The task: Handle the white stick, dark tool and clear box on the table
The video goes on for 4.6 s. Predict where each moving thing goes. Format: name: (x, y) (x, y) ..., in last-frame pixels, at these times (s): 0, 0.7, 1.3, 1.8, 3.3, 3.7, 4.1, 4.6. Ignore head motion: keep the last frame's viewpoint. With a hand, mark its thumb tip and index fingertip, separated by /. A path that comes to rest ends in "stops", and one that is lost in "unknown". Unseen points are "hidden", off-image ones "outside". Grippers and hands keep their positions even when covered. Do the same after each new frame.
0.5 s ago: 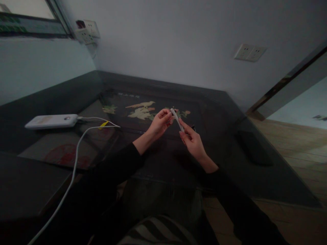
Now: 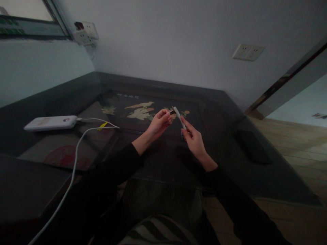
white stick handle: (180, 118) (193, 123) (187, 135) (178, 147) stops
small razor cartridge: (171, 112) (172, 113) (174, 116) (177, 123) (183, 128) (185, 129) (185, 132) hidden
left hand: (173, 112)/(167, 115) (172, 113)/(172, 109) (175, 117)/(173, 115) (180, 126)/(178, 120) (181, 134)/(183, 128) (178, 132)/(182, 129) (178, 133)/(181, 134) (180, 135)/(183, 135)
right hand: (182, 129)/(179, 117) (190, 124)/(188, 123) (181, 132)/(182, 121) (172, 140)/(169, 135) (182, 128)/(183, 131) (187, 129)/(187, 130) (186, 132)/(186, 133) (192, 127)/(190, 128)

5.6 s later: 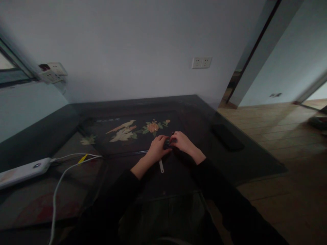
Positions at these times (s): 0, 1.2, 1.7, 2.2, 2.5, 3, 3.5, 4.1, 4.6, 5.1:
left hand: (169, 149)/(169, 139) (168, 148)/(169, 139) (168, 148)/(169, 139) (168, 148)/(170, 140) (168, 148)/(170, 140) (169, 146)/(170, 138) (169, 145)/(170, 142) (167, 140)/(167, 138) (167, 136)/(166, 134) (167, 136)/(167, 133)
right hand: (171, 144)/(170, 143) (170, 143)/(170, 144) (170, 144)/(170, 143) (170, 143)/(169, 144) (170, 143)/(170, 143) (170, 141)/(171, 141) (170, 142)/(171, 142) (170, 135)/(171, 135) (168, 129)/(166, 139) (168, 132)/(167, 137)

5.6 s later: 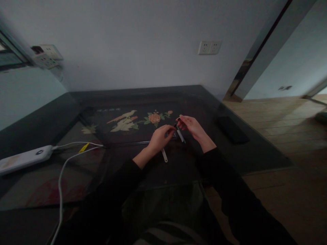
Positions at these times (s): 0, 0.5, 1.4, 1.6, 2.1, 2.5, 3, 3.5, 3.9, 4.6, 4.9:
dark and silver razor handle: (180, 134) (180, 134) (188, 138) (191, 130) (158, 128) (151, 127) (157, 124) (161, 126) stops
small razor cartridge: (178, 119) (182, 121) (184, 119) (189, 112) (174, 122) (173, 123) (171, 120) stops
left hand: (172, 132)/(176, 131) (175, 133)/(176, 132) (184, 131)/(179, 130) (186, 129)/(182, 131) (160, 126)/(158, 130) (157, 122)/(158, 124) (162, 125)/(163, 126) (165, 129)/(166, 129) stops
right hand: (178, 115)/(177, 121) (180, 120)/(182, 125) (181, 118)/(185, 122) (187, 109)/(189, 113) (171, 119)/(172, 122) (170, 121)/(171, 123) (169, 122)/(169, 121) (172, 122)/(169, 118) stops

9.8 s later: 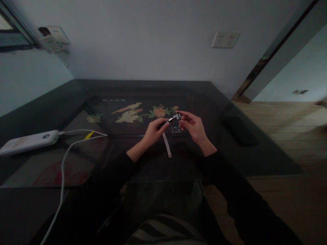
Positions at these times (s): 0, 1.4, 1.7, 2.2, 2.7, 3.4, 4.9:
dark and silver razor handle: (171, 120) (170, 121) (170, 121) (170, 120) (170, 120) (170, 120) (176, 125)
small razor cartridge: (178, 115) (177, 116) (177, 115) (177, 115) (178, 115) (177, 115) (184, 111)
right hand: (177, 121)/(175, 112) (177, 120)/(173, 112) (177, 120)/(173, 112) (177, 120)/(174, 112) (177, 120)/(174, 113) (176, 120)/(174, 114) (177, 117)/(177, 119)

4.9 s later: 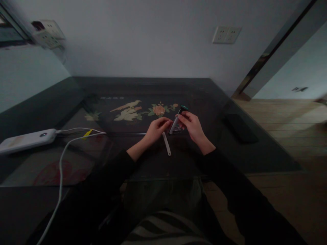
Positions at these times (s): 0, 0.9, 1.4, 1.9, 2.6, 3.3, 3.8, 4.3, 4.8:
dark and silver razor handle: (175, 122) (186, 129) (186, 131) (186, 132) (188, 137) stops
small razor cartridge: (184, 109) (182, 117) (181, 121) (181, 122) hidden hidden hidden hidden hidden
left hand: (171, 123)/(172, 124) (174, 134)/(175, 125) (173, 134)/(174, 126) (172, 136)/(173, 127) (172, 135)/(173, 127) (172, 135)/(173, 128) (172, 135)/(173, 129) (171, 135)/(173, 129) (172, 132)/(173, 126)
right hand: (177, 114)/(177, 117) (184, 123)/(185, 125) (184, 125)/(185, 127) (184, 125)/(186, 128) (178, 124)/(177, 125) (178, 127)/(173, 129) (176, 127)/(174, 129) stops

